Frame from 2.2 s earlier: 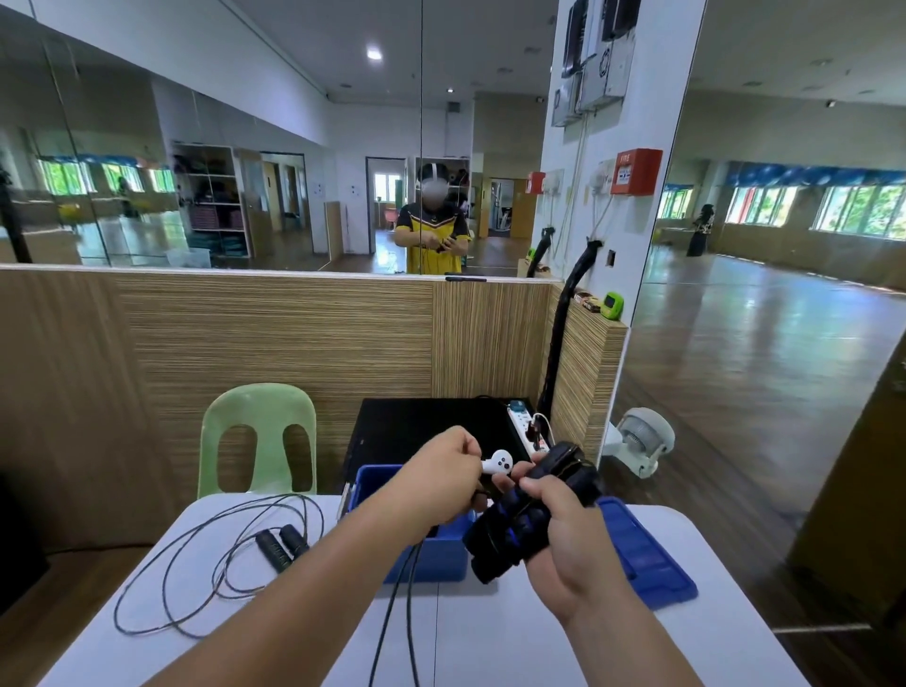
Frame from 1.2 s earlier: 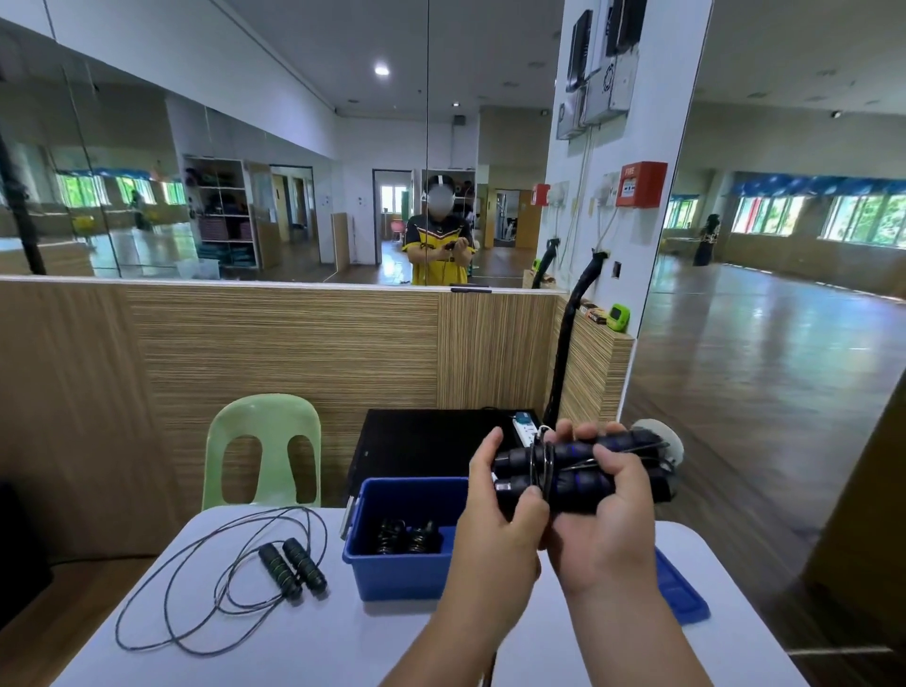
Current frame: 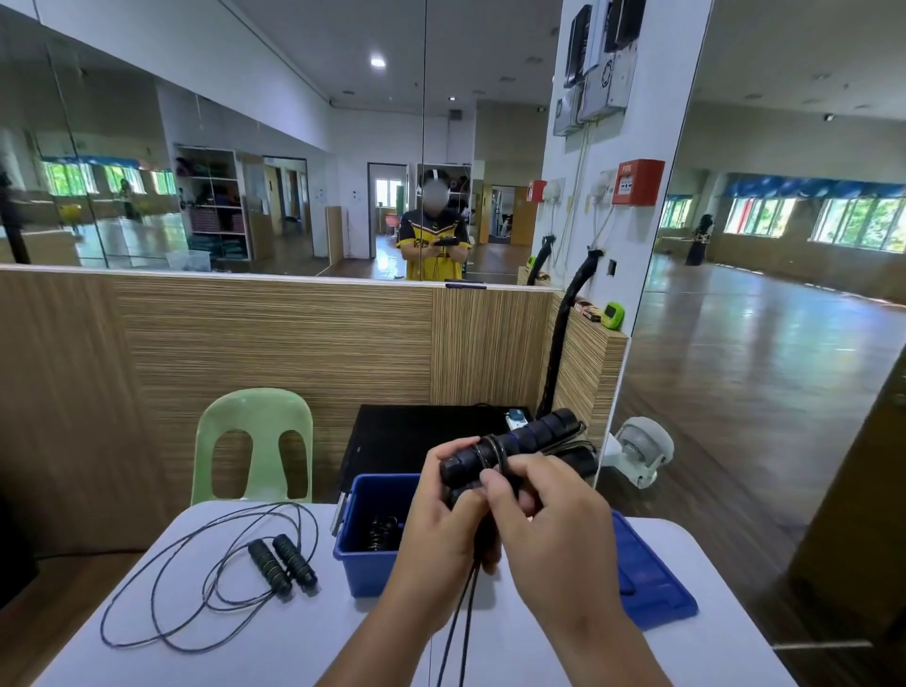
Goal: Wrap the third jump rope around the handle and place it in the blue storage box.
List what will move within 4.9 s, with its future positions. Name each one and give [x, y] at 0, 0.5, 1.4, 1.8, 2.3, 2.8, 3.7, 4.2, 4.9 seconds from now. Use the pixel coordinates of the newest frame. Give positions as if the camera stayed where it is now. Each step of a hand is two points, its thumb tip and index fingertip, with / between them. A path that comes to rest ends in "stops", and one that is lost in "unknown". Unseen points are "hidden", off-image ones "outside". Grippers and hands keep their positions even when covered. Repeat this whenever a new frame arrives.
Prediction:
jump rope with black and blue handles: [512, 460] [516, 447] [499, 464] [510, 482] [499, 525] [478, 522] [466, 475] [475, 473] [490, 521]
left hand: [493, 487]/[494, 449] [477, 454]/[495, 443] [439, 425]/[478, 462] [458, 442]/[482, 484] [460, 465]/[468, 509] [439, 466]/[443, 512] [419, 441]/[428, 486] [425, 441]/[447, 476] [461, 463]/[461, 503]
right hand: [487, 476]/[495, 487] [495, 480]/[502, 514] [485, 538]/[494, 570] [496, 557]/[485, 591] [503, 485]/[526, 497] [490, 432]/[519, 463] [475, 522]/[448, 545] [472, 543]/[444, 559] [510, 453]/[526, 466]

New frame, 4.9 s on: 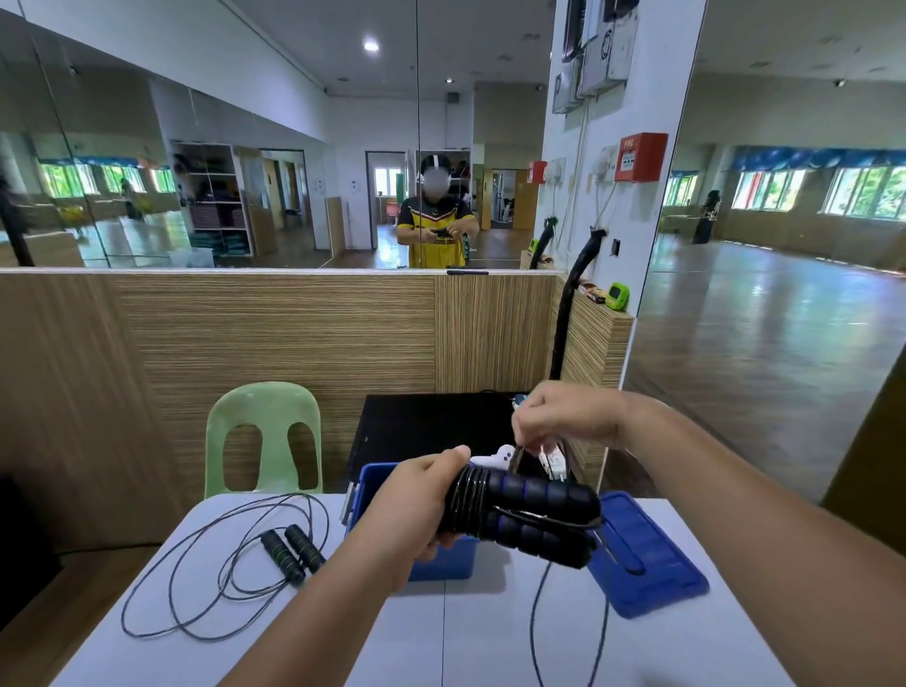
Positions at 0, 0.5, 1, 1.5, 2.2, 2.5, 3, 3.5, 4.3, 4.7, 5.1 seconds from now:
jump rope with black and blue handles: [495, 507] [474, 498] [451, 466] [462, 463] [477, 490] [472, 519] [475, 516] [446, 475] [458, 479] [466, 492] [474, 528]
left hand: [464, 450]/[465, 490] [436, 444]/[438, 481] [403, 431]/[414, 474] [411, 436]/[433, 469] [440, 456]/[439, 494] [445, 449]/[436, 484] [443, 450]/[441, 487] [407, 426]/[403, 472] [410, 446]/[418, 480] [427, 451]/[422, 484] [438, 463]/[441, 504]
right hand: [514, 439]/[531, 451] [496, 414]/[513, 454] [455, 484]/[455, 505] [474, 509]/[450, 529] [502, 508]/[501, 506] [515, 447]/[532, 441] [526, 442]/[551, 443] [478, 469]/[483, 510] [481, 541]/[463, 559] [526, 500]/[535, 518] [509, 437]/[536, 452]

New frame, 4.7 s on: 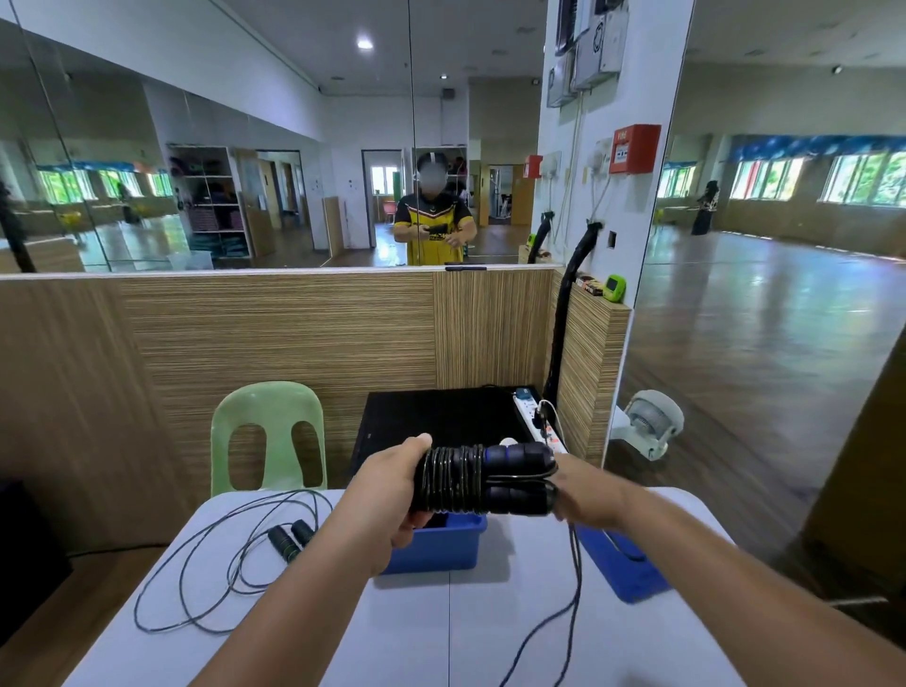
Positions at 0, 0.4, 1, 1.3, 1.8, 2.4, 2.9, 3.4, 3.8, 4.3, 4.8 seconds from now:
jump rope with black and blue handles: [467, 479] [475, 513] [452, 481] [456, 483] [465, 480] [474, 475] [487, 504] [480, 501] [482, 501] [499, 505] [492, 497]
left hand: [428, 440]/[424, 472] [439, 452]/[443, 491] [410, 436]/[403, 482] [409, 443]/[418, 487] [414, 447]/[426, 482] [427, 452]/[441, 479] [445, 465]/[455, 488] [429, 465]/[449, 487] [431, 450]/[448, 468] [508, 544]/[544, 482] [500, 528]/[528, 478]
right hand: [525, 486]/[534, 502] [507, 424]/[533, 438] [479, 489]/[484, 509] [487, 517]/[481, 539] [507, 523]/[477, 555] [508, 533]/[493, 558] [538, 496]/[542, 503] [501, 434]/[508, 458] [508, 431]/[521, 462] [505, 442]/[515, 468] [522, 427]/[547, 451]

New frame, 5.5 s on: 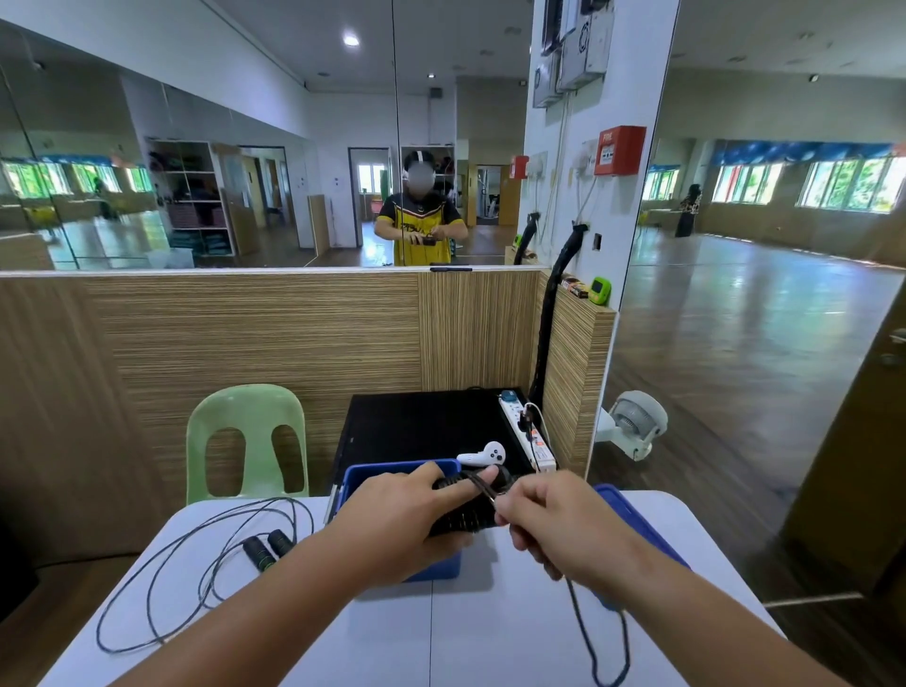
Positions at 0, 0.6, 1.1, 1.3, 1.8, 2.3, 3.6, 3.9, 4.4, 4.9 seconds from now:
jump rope with black and blue handles: [462, 504] [470, 488] [502, 515] [505, 537] [496, 553] [485, 532] [482, 522] [477, 525] [463, 521] [468, 522]
left hand: [475, 536]/[504, 464] [489, 509]/[502, 437] [516, 543]/[543, 471] [521, 575]/[551, 492] [480, 559]/[528, 513] [484, 546]/[510, 512] [489, 532]/[494, 496] [488, 530]/[499, 502] [480, 520]/[493, 496] [485, 525]/[502, 510]
right hand: [502, 502]/[502, 534] [514, 577]/[501, 602] [508, 535]/[495, 531] [510, 500]/[493, 494] [483, 471]/[501, 465] [484, 472]/[507, 490] [506, 481]/[496, 481] [491, 490]/[487, 496] [484, 516]/[476, 505] [479, 524]/[494, 534]

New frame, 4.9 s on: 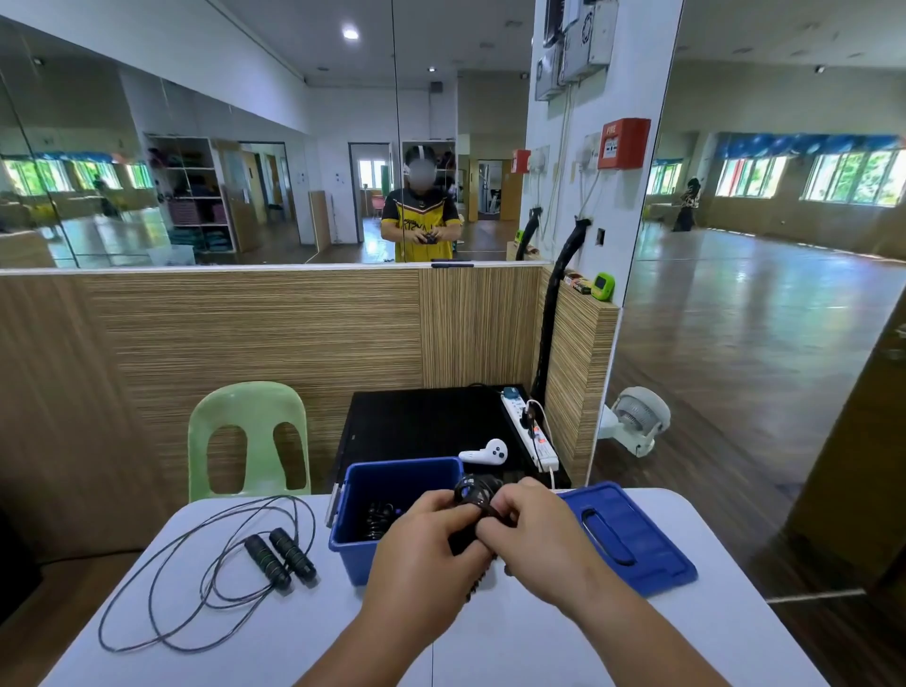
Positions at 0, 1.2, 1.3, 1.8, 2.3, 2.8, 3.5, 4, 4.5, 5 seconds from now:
jump rope with black and blue handles: [470, 524] [456, 530] [458, 532] [458, 542] [462, 537] [472, 531] [505, 545] [471, 529] [405, 501] [413, 497]
left hand: [488, 527]/[504, 512] [471, 530]/[442, 502] [473, 525]/[442, 500] [459, 519]/[461, 495] [463, 507]/[468, 490] [453, 520]/[484, 493] [485, 540]/[497, 525] [453, 525]/[464, 509] [361, 493]/[371, 498] [338, 527]/[333, 539]
right hand: [482, 525]/[497, 536] [478, 535]/[495, 548] [481, 526]/[500, 547] [507, 517]/[485, 515] [508, 525]/[501, 541] [490, 536]/[490, 516] [518, 553]/[516, 526] [485, 536]/[483, 515] [418, 511]/[421, 497] [424, 507]/[427, 498]

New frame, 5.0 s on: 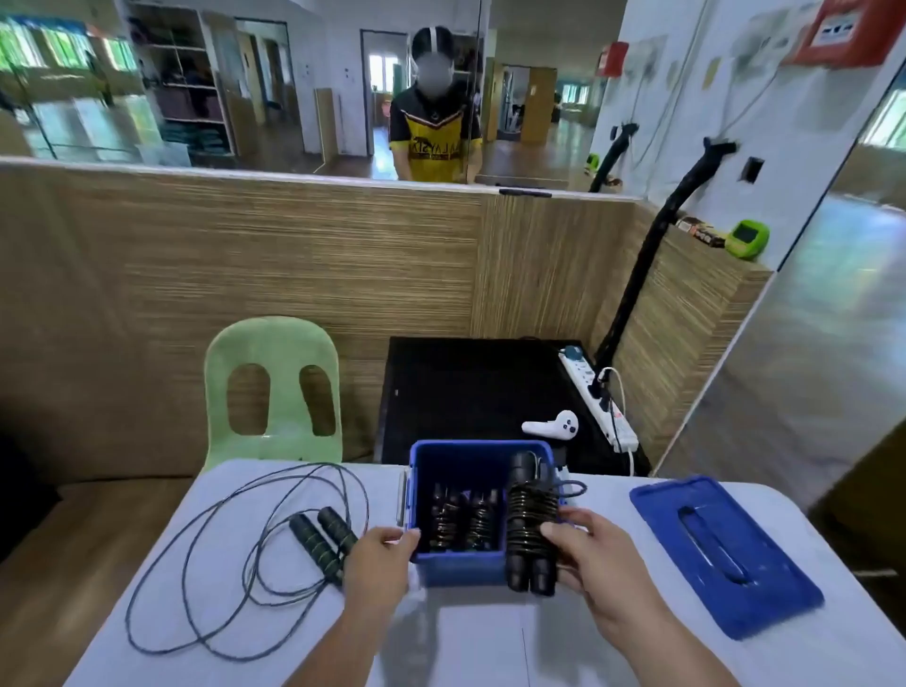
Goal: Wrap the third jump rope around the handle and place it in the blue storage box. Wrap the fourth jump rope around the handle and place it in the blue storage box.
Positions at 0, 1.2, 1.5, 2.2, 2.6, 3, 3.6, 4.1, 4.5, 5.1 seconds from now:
jump rope with black and blue handles: [532, 521] [528, 514] [519, 521] [513, 514] [509, 520] [507, 521] [520, 526] stops
left hand: [415, 530]/[408, 545] [415, 573]/[418, 569] [418, 583]/[418, 577] [417, 582]/[415, 573] [416, 580]/[415, 573] [416, 577]/[415, 571] [416, 568]/[417, 564] [411, 541]/[420, 552] [415, 542]/[423, 552] [384, 518]/[383, 522]
right hand: [545, 533]/[544, 518] [535, 520]/[539, 505] [530, 523]/[543, 508] [525, 530]/[534, 525] [540, 530]/[531, 530] [544, 534]/[529, 534] [560, 511]/[559, 468] [578, 532]/[609, 498] [582, 534]/[597, 498] [523, 509]/[526, 477]

